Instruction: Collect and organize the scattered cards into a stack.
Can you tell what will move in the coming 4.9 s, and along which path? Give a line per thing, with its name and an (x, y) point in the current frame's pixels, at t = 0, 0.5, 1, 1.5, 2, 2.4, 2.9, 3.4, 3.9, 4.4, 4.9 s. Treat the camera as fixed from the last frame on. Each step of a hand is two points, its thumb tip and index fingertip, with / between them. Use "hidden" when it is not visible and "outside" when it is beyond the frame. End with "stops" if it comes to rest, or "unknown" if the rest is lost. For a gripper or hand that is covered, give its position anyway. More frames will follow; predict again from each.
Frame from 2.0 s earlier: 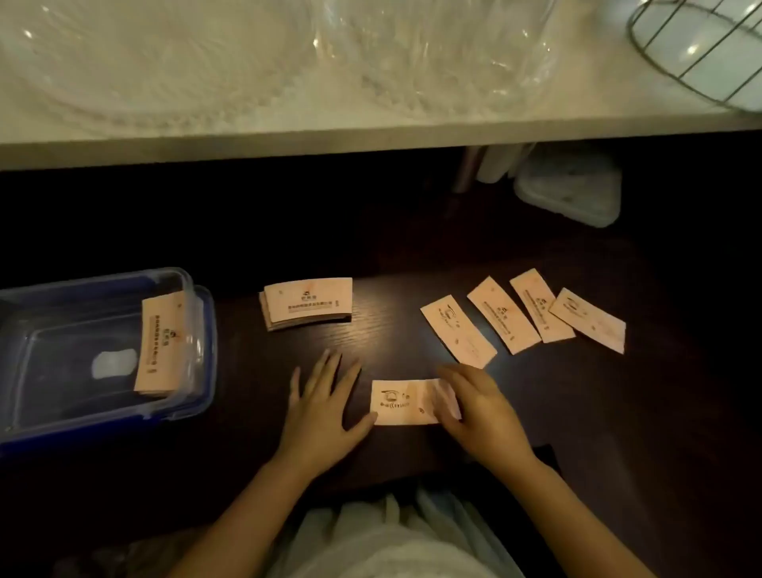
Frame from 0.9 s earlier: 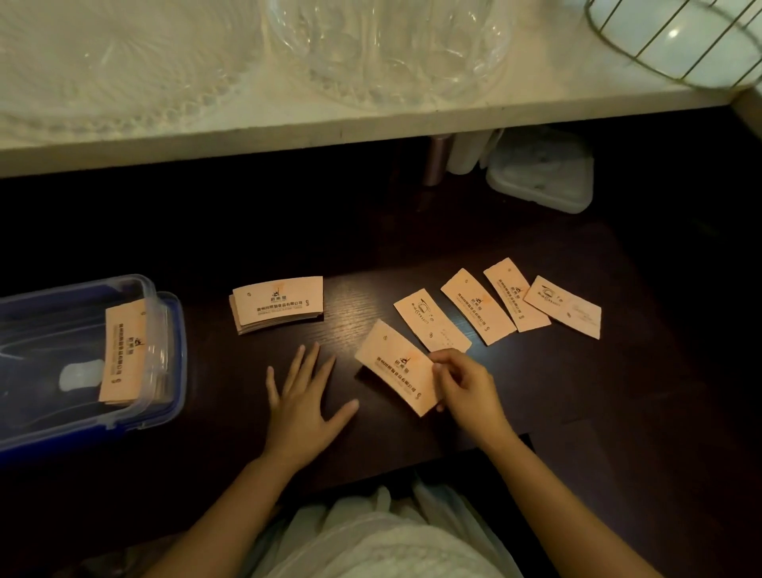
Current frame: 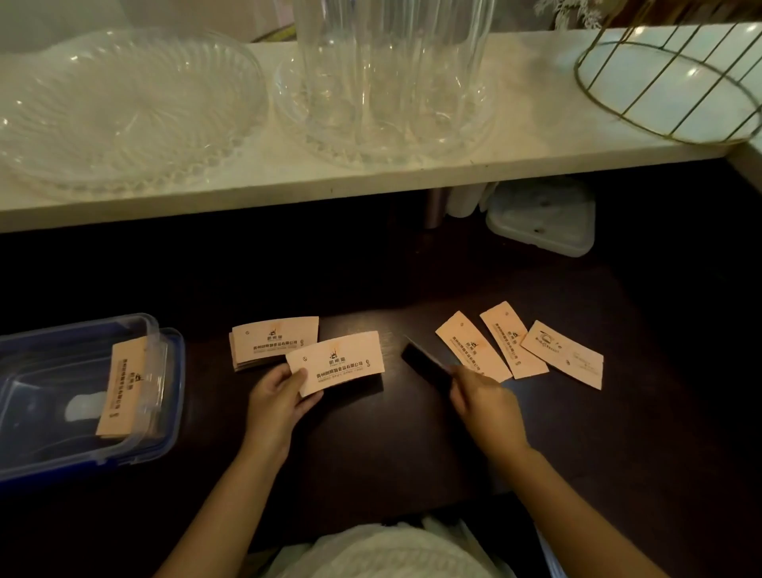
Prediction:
peach printed card: (335, 362) (389, 331) (362, 337) (369, 331) (399, 330) (402, 328) (412, 317) (398, 308) (371, 311) (368, 306) (292, 327)
peach printed card: (430, 366) (401, 361) (376, 363) (383, 359) (401, 347) (405, 341) (414, 329) (403, 319) (376, 324) (376, 317) hidden
peach printed card: (473, 348) (473, 348) (467, 345) (447, 343) (410, 375) (409, 371) (420, 357) (410, 328) (384, 330) (383, 328) hidden
peach printed card: (512, 340) (512, 340) (512, 340) (512, 340) (512, 340) (512, 340) (512, 340) (510, 328) (498, 333) (398, 365) (327, 385)
peach printed card: (563, 354) (563, 354) (563, 354) (563, 354) (553, 347) (550, 354) (519, 326) (415, 354) (390, 356) (386, 337) hidden
left hand: (303, 371)/(307, 360) (363, 357)/(363, 342) (347, 371)/(342, 357) (358, 365)/(354, 346) (386, 371)/(376, 352) (388, 369)/(381, 354) (401, 357)/(392, 340) (388, 355)/(383, 339) (365, 361)/(356, 346) (363, 361)/(355, 343) (287, 386)/(281, 370)
right hand: (451, 380)/(450, 373) (427, 355)/(421, 345) (471, 365)/(496, 341) (469, 342)/(467, 326) (536, 358)/(544, 330) (574, 372)/(574, 344) (564, 337)/(558, 316) (502, 341)/(514, 321) (509, 363)/(530, 345) (433, 354)/(422, 334) (336, 373)/(330, 343)

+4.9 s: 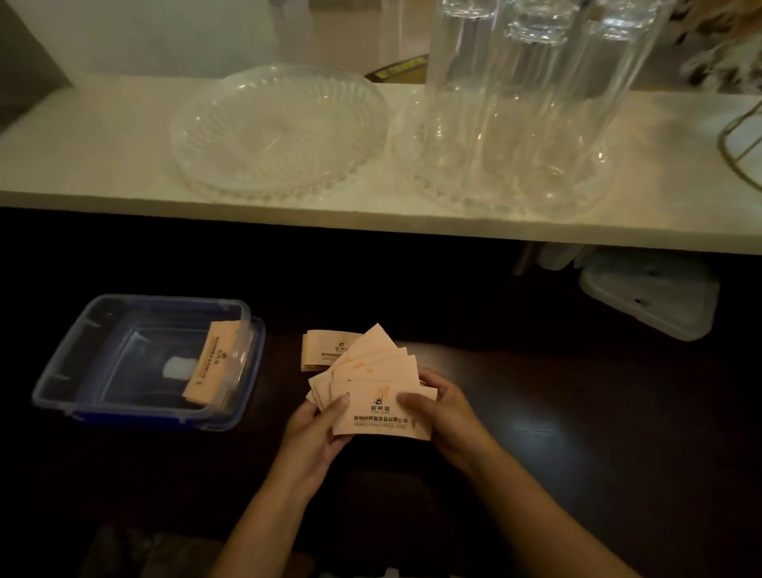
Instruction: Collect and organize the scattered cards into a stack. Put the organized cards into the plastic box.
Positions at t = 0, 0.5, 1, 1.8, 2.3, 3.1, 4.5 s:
peach printed card: (383, 409) (343, 358) (346, 357) (371, 398) hidden hidden hidden
stack of peach printed cards: (330, 349) (338, 348) (346, 347) (376, 375) (414, 413) (412, 410) (260, 355)
left hand: (348, 399)/(345, 383) (320, 350)/(314, 340) (327, 352)/(320, 344) (355, 396)/(350, 350) (372, 402)/(374, 374) (385, 433)/(386, 392) (234, 351)/(234, 338)
right hand: (396, 400)/(397, 370) (366, 353)/(372, 350) (368, 353)/(391, 334) (406, 395)/(393, 351) (435, 429)/(445, 381) (440, 426)/(438, 386) (245, 345)/(254, 332)

